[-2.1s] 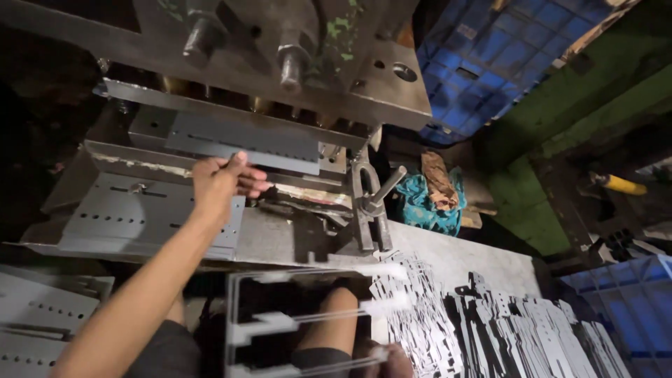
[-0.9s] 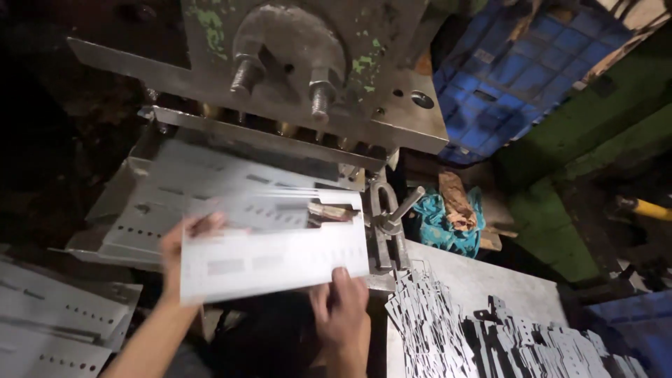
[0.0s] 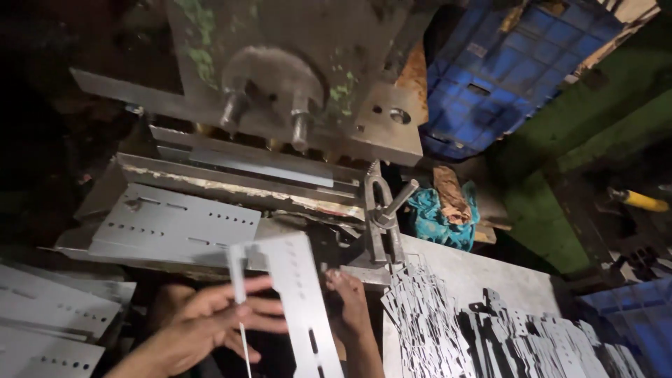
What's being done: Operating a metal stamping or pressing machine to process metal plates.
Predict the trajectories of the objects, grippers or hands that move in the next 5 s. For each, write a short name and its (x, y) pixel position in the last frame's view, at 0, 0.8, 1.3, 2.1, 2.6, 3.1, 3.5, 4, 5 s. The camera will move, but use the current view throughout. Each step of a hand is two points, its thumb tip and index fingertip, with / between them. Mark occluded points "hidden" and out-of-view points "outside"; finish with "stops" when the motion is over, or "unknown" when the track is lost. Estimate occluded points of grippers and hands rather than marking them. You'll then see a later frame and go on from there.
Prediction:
grey perforated metal plate: (286, 320) (261, 165) (254, 174) (284, 291) hidden hidden hidden hidden hidden
grey perforated metal plate: (262, 169) (280, 285) (279, 334) (259, 171) (258, 174) (258, 174) (262, 192) hidden hidden
grey perforated metal plate: (176, 227) (176, 227) (176, 227) (176, 227) (176, 227) (176, 227) (176, 227) (171, 242) (242, 178)
left hand: (245, 302)/(270, 280) (241, 166)/(255, 173) (266, 290)/(291, 286) (238, 171)/(253, 182) (240, 232)/(241, 220) (131, 269)/(171, 242) (168, 262)/(190, 227) (179, 253)/(199, 227) (235, 179)/(244, 196)
right hand: (334, 273)/(321, 281) (342, 298)/(333, 317) (333, 297)/(326, 301) (362, 319)/(345, 339) unknown

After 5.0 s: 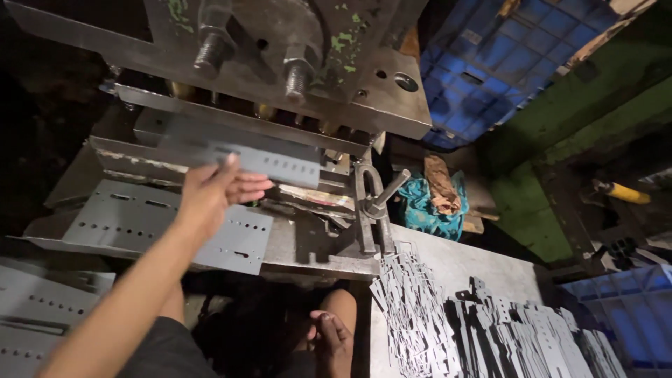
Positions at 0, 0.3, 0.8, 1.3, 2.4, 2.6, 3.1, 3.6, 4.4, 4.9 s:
grey perforated metal plate: (239, 153) (251, 145) (251, 145) (251, 145) (248, 218) (253, 298) (270, 317) (163, 227) (250, 152) (256, 148)
grey perforated metal plate: (178, 231) (178, 231) (187, 229) (173, 204) (206, 166) (252, 141) (249, 147) (252, 147) (275, 306) (196, 220)
left hand: (231, 156)/(241, 175) (246, 154)/(255, 175) (180, 245)/(212, 219) (173, 223)/(197, 203) (183, 198)/(190, 203) (249, 151)/(258, 160) (245, 297)/(275, 287) (140, 250)/(155, 222) (274, 238)/(297, 247) (171, 239)/(180, 206)
right hand: (327, 316)/(314, 313) (331, 318)/(317, 319) (320, 317)/(311, 317) (302, 308)/(291, 310) (309, 240)/(303, 266) (326, 307)/(313, 311) (320, 287)/(305, 286) (292, 161)/(277, 165) (336, 304)/(328, 297) (306, 165)/(294, 167)

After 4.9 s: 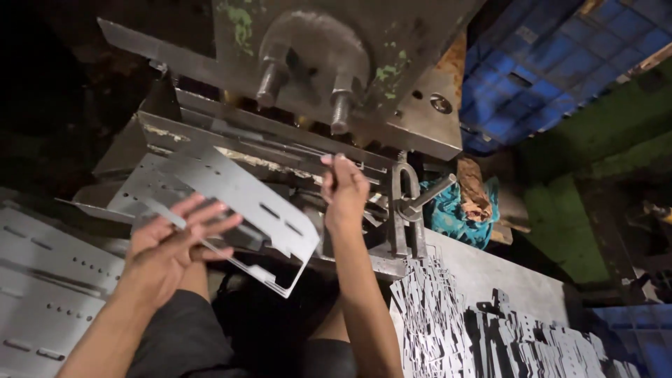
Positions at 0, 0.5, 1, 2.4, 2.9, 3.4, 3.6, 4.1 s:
grey perforated metal plate: (289, 147) (315, 306) (446, 331) hidden hidden hidden hidden hidden
grey perforated metal plate: (226, 215) (283, 139) (290, 155) (373, 290) hidden hidden hidden hidden
grey perforated metal plate: (213, 216) (213, 216) (205, 228) (262, 132) (262, 132) (262, 132) (262, 132) (290, 141)
grey perforated metal plate: (145, 190) (145, 190) (145, 190) (145, 190) (162, 196) (147, 180) (152, 201) (196, 194)
left hand: (202, 233)/(211, 200) (275, 143)/(285, 160) (202, 258)/(238, 231) (248, 208)/(244, 186) (181, 234)/(195, 191) (157, 194)/(173, 180) (155, 218)/(167, 201) (176, 218)/(178, 226)
right hand: (336, 167)/(324, 169) (366, 332)/(373, 320) (401, 363)/(405, 355) (423, 341)/(410, 346) unknown

